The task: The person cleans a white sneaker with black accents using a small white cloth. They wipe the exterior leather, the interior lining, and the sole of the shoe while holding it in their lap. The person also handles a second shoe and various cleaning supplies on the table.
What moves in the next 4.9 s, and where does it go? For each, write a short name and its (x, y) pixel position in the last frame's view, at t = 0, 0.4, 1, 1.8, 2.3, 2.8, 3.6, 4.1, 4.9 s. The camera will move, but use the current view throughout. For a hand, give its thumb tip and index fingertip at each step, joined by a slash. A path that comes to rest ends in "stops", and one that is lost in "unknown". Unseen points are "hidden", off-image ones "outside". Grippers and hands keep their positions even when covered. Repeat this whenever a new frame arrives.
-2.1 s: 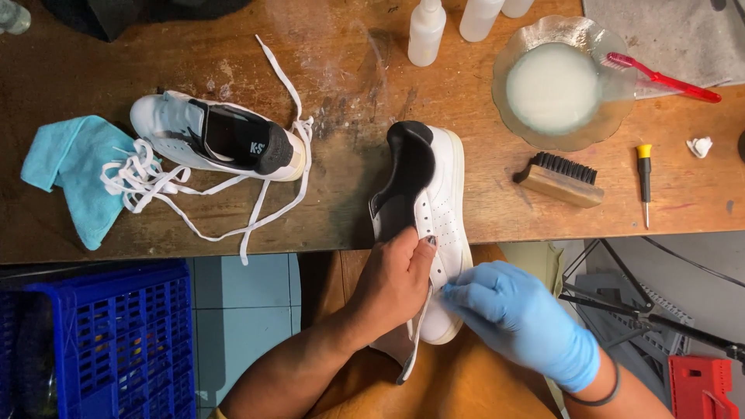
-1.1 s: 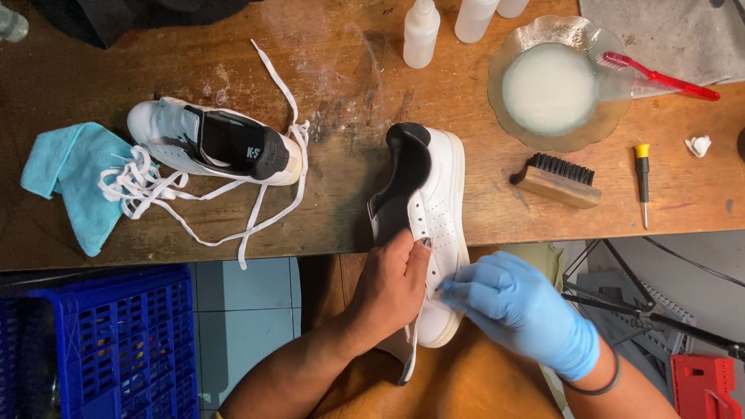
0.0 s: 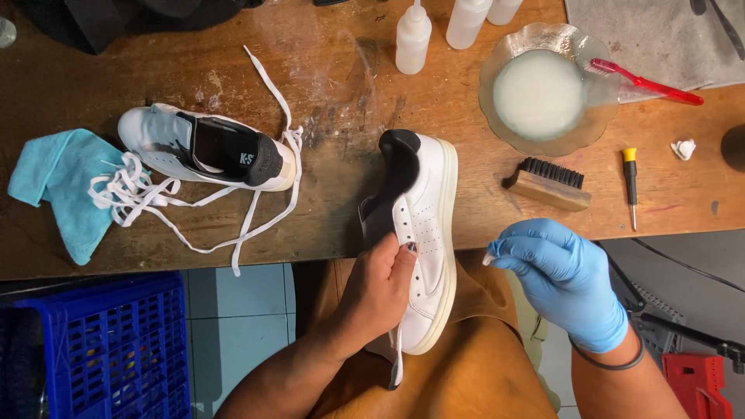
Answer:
white sneaker without laces: (417, 239) (416, 237) (417, 235) (417, 237) (414, 237) (419, 239) (425, 239) (431, 234) (428, 248)
left hand: (408, 250)/(395, 272) (407, 250)/(404, 271) (407, 249)/(396, 273) (404, 241)/(413, 262) (400, 240)/(410, 258) (411, 251)/(389, 275) (423, 244)/(423, 272) (422, 245)/(426, 273) (396, 256)/(426, 264)
right hand: (497, 258)/(493, 254) (456, 308)/(422, 305) (460, 320)/(429, 309) (466, 272)/(439, 277) (468, 238)/(452, 254) (467, 275)/(437, 279) (451, 288)/(436, 283) (449, 244)/(436, 246) (446, 219)/(434, 210)

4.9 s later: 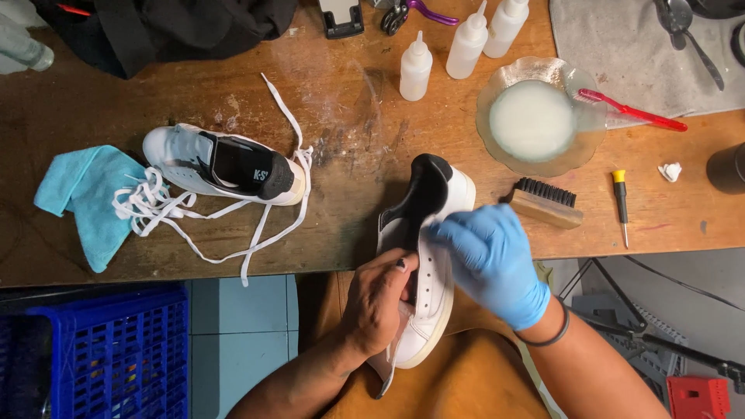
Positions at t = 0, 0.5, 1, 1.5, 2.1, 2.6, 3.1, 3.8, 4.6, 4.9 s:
white sneaker without laces: (427, 258) (422, 252) (418, 255) (410, 248) (414, 248) (410, 253) (415, 252) (416, 258) stops
small white cloth wad: hidden hidden hidden (459, 262) (399, 293) (405, 276) (412, 260) (421, 279) (418, 275) (432, 225)
left hand: (398, 266)/(425, 274) (387, 253)/(392, 290) (383, 253)/(424, 261) (390, 251)/(397, 260) (393, 248)/(394, 262) (390, 245)/(376, 272) (396, 253)/(396, 273) (399, 260)/(398, 281) stops
right hand: (444, 232)/(433, 223) (410, 287)/(409, 273) (449, 238)/(424, 226) (468, 257)/(465, 263) (400, 288)/(405, 291) (424, 239)/(414, 241) (422, 269)/(420, 260) (425, 284)/(433, 302) (417, 286)/(431, 302) (432, 229)/(437, 242)

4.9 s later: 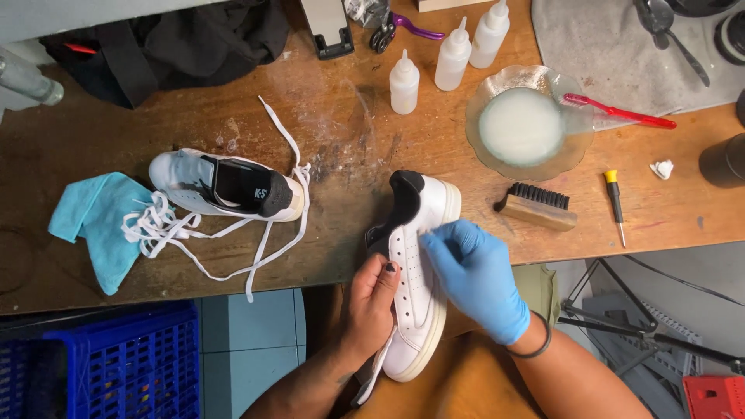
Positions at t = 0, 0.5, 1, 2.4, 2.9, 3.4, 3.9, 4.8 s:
white sneaker without laces: (414, 270) (390, 256) (405, 239) (410, 237) (407, 257) (413, 241) (404, 262) (419, 284)
small white cloth wad: (424, 234) (499, 267) (578, 245) (666, 188) stops
left hand: (393, 265)/(394, 289) (359, 244)/(369, 263) (414, 243)/(416, 232) (402, 225)/(378, 240) (369, 300)/(391, 315) (384, 215)/(380, 229) (361, 255)/(362, 272) (352, 328)/(349, 288)
right hand: (427, 237)/(433, 250) (495, 271)/(503, 278) (580, 246)/(593, 238) (464, 281)/(457, 268) (477, 245)/(482, 249) (493, 237)/(474, 243) (436, 272)/(465, 207) (458, 302)/(452, 241)

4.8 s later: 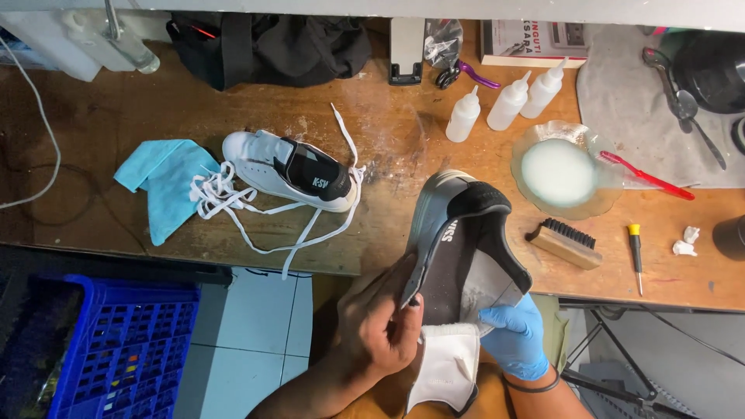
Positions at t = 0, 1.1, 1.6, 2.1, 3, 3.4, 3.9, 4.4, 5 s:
white sneaker without laces: (460, 282) (421, 274) stops
left hand: (411, 295)/(414, 260) (427, 276)/(428, 288) (428, 269)/(429, 279) (433, 277)/(425, 285) (422, 275)/(423, 288) (436, 277)/(425, 287) (439, 289)/(434, 299) (434, 270)/(424, 285) (436, 270)/(422, 283)
right hand: (484, 315)/(484, 259) (452, 300)/(460, 237) (452, 301)/(461, 237) (453, 300)/(465, 235) (452, 302)/(461, 238) (454, 301)/(464, 240) stops

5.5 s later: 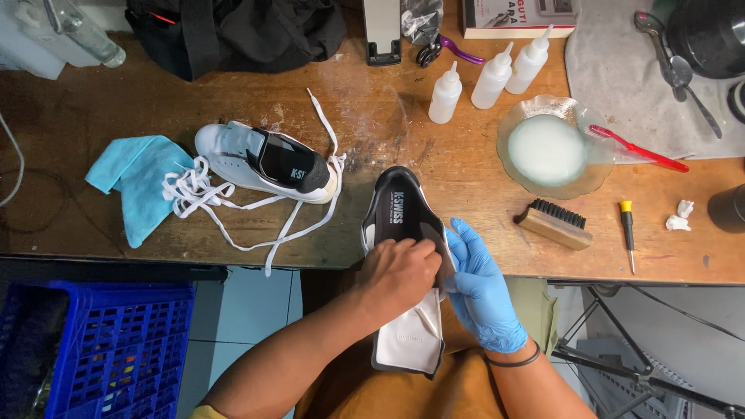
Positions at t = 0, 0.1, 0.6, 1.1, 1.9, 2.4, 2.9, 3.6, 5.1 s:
white sneaker without laces: (406, 265) (405, 265) (407, 266) (406, 265) (407, 267) (409, 265) (407, 269) (381, 269) (377, 272)
left hand: (431, 261)/(421, 276) (428, 252)/(415, 271) (437, 258)/(425, 274) (432, 264)/(420, 281) (428, 251)/(418, 273) (444, 263)/(425, 278) (360, 241)/(355, 259) (333, 264)/(338, 274) (344, 267)/(347, 275)
right hand: (446, 288)/(453, 224) (448, 288)/(455, 224) (446, 288)/(454, 223) (446, 287)/(455, 223) (450, 289)/(455, 222) (447, 288)/(455, 222) (442, 286)/(454, 231) (426, 295)/(430, 249) (429, 284)/(433, 228)

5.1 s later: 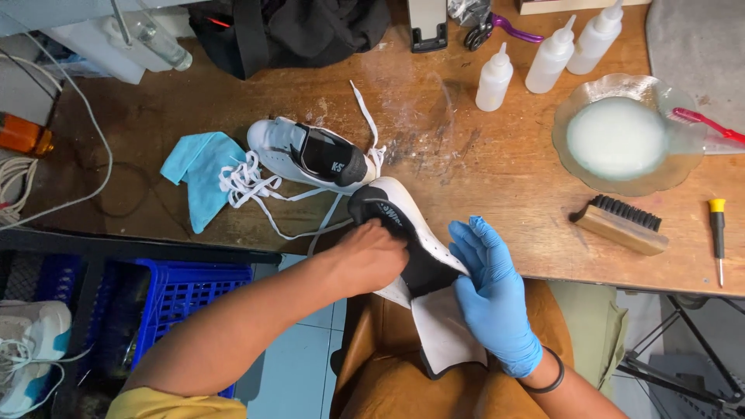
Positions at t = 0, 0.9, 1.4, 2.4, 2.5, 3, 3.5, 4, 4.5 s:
white sneaker without laces: (414, 265) (422, 231) (432, 226) (426, 254) (434, 248) (352, 241) (273, 250) (392, 277) (457, 324)
left hand: (382, 259)/(385, 267) (719, 223)/(722, 234) outside (421, 234)/(371, 186) (421, 239)/(396, 212) (310, 236)/(307, 218) (227, 249)/(224, 226) (360, 275)/(365, 242) (414, 318)/(436, 290)
right hand: (467, 282)/(473, 224) (501, 265)/(509, 242) (563, 303)/(580, 251) (523, 275)/(531, 247) (512, 270)/(522, 238) (523, 242)/(529, 210) (540, 216)/(531, 208) (507, 260)/(506, 215) (504, 305)/(540, 242)

